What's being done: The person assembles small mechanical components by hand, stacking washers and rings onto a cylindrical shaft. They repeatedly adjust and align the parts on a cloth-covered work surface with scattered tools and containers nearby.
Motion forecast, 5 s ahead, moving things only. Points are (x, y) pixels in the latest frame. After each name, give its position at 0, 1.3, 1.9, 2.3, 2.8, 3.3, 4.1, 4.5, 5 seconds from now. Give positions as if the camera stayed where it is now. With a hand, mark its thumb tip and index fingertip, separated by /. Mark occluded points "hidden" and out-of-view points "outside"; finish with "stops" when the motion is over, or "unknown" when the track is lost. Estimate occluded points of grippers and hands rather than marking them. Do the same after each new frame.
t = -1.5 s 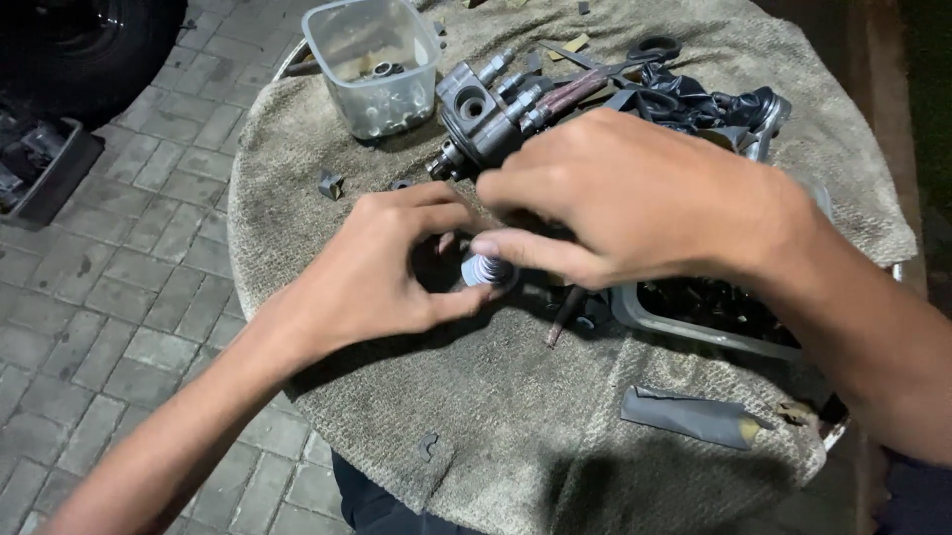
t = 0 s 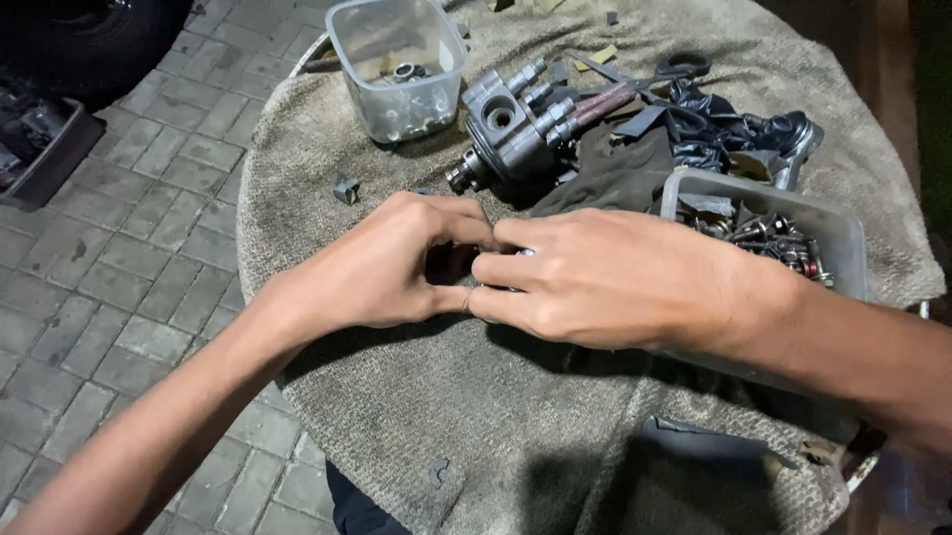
left hand: (501, 312)/(500, 266) (497, 300)/(505, 259) (498, 300)/(495, 274) (479, 297)/(502, 261) (485, 300)/(491, 272) (475, 305)/(489, 268) (476, 308)/(494, 273) (482, 312)/(508, 253) (487, 314)/(506, 250)
right hand: (515, 299)/(469, 292) (508, 294)/(496, 292) (496, 293)/(493, 286) (501, 290)/(507, 289) (495, 293)/(509, 290) (507, 290)/(513, 290) (513, 298)/(506, 289) (539, 269)/(505, 281) (552, 281)/(485, 277)

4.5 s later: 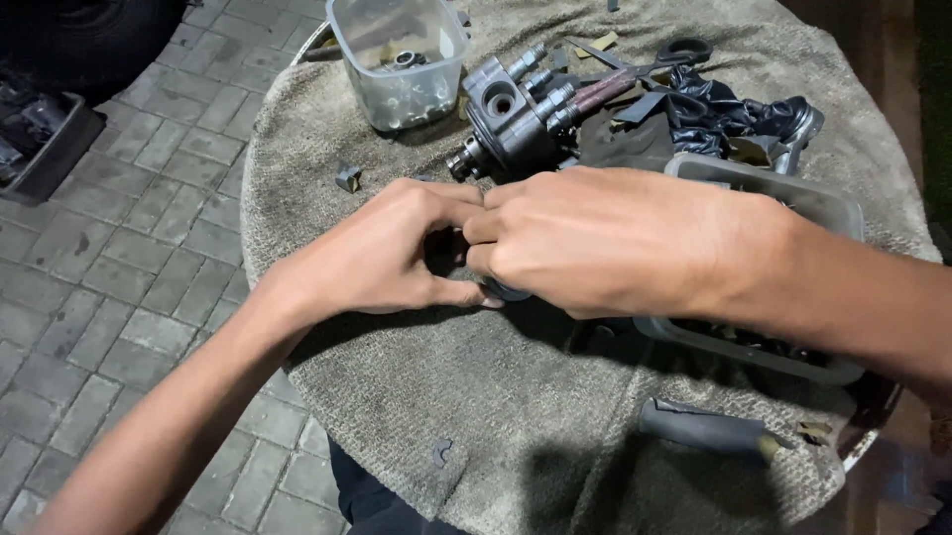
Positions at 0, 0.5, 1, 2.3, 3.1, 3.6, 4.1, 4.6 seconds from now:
stepped metal shaft with round flange: (507, 285) (506, 284) (514, 278) (516, 271) stops
left hand: (482, 299)/(508, 240) (488, 301)/(507, 237) (499, 281)/(500, 257) (497, 296)/(511, 267) (516, 319)/(532, 233) (510, 310)/(506, 251) (533, 325)/(522, 225) (544, 268)/(547, 249)
right hand: (540, 256)/(505, 268) (552, 267)/(485, 264) (548, 254)/(510, 255) (582, 271)/(499, 242) (585, 195)/(561, 187) (537, 205)/(521, 210) (525, 202)/(551, 205) (560, 133)/(568, 119)

